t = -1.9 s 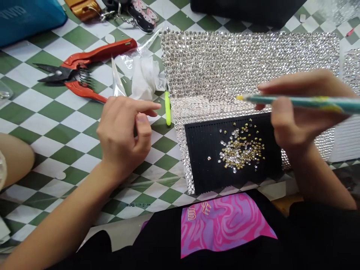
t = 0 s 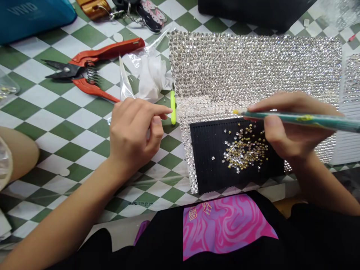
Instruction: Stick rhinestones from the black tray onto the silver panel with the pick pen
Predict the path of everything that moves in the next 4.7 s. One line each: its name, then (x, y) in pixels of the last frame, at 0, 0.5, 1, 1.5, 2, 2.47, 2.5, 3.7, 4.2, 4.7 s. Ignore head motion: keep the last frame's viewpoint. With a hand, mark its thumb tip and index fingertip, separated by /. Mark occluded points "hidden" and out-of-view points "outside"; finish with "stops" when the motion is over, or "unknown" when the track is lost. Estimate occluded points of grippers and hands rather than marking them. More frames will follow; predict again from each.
green pick pen with yellow wax tip: (310, 121) (267, 98) (273, 95) (274, 93) (271, 94) (268, 96) (270, 96) (265, 95) (267, 91) (344, 50)
right hand: (257, 118)/(249, 113) (228, 104)/(221, 103) (233, 101)/(224, 102) (232, 100)/(224, 101) (231, 99)/(224, 101) (230, 103)/(223, 104) (231, 102)/(223, 104) (230, 100)/(221, 102) (231, 96)/(221, 95) (291, 50)/(267, 67)

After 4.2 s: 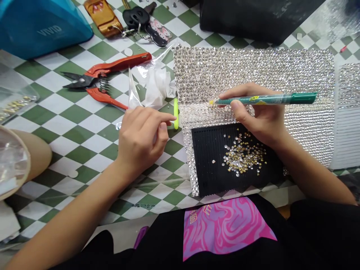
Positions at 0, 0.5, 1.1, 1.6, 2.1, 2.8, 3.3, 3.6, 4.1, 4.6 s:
green pick pen with yellow wax tip: (263, 100) (323, 69) (305, 95) (339, 132) (307, 159) (300, 101) (260, 92) (269, 92) (264, 98) (265, 94)
right hand: (229, 103)/(220, 103) (279, 67)/(260, 80) (263, 90)/(253, 89) (290, 117)/(283, 108) (271, 143)/(264, 135) (254, 105)/(244, 106) (225, 103)/(219, 107) (229, 104)/(224, 109) (227, 107)/(223, 113) (227, 104)/(224, 110)

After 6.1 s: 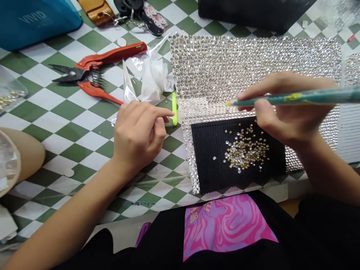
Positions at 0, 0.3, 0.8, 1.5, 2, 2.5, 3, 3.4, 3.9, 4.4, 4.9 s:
green pick pen with yellow wax tip: (303, 97) (296, 145) (291, 146) (285, 96) (260, 95) (301, 148) (301, 152) (277, 100) (282, 144) (274, 100) (283, 143)
right hand: (250, 106)/(241, 108) (252, 136)/(242, 135) (250, 138)/(240, 139) (235, 102)/(227, 101) (221, 99)/(217, 102) (258, 140)/(247, 141) (253, 142)/(242, 143) (234, 109)/(226, 114) (242, 140)/(235, 148) (234, 106)/(226, 110) (242, 141)/(237, 145)

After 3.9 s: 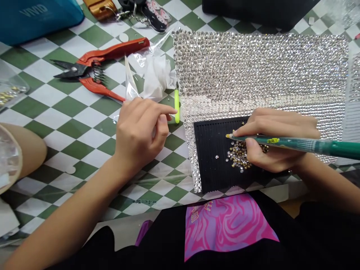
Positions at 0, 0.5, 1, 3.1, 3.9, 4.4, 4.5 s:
green pick pen with yellow wax tip: (287, 143) (281, 97) (288, 142) hidden (269, 97) (307, 160) (303, 161)
right hand: (245, 138)/(238, 147) (237, 104)/(230, 107) (245, 139)/(240, 144) unknown

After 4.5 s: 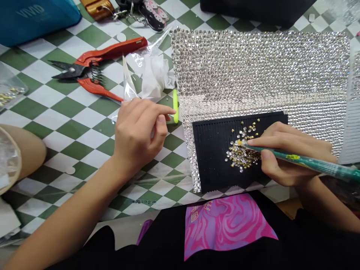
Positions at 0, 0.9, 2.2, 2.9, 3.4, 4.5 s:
green pick pen with yellow wax tip: (303, 160) (262, 85) (318, 118) (314, 138) (336, 125) (331, 117)
right hand: (260, 149)/(247, 147) (218, 93)/(214, 100) (265, 116)/(251, 119) (269, 133)/(259, 133) (274, 120)/(265, 120) (266, 112)/(253, 109)

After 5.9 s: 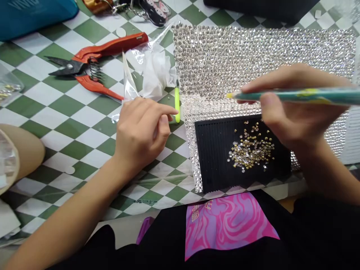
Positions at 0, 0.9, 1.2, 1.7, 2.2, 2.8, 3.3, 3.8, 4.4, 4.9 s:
green pick pen with yellow wax tip: (321, 95) (322, 147) (342, 123) (268, 97) (295, 119) (324, 145) (322, 146) (340, 135) (341, 86) (331, 124)
right hand: (253, 98)/(241, 100) (278, 137)/(268, 131) (279, 116)/(267, 112) (222, 99)/(215, 101) unknown

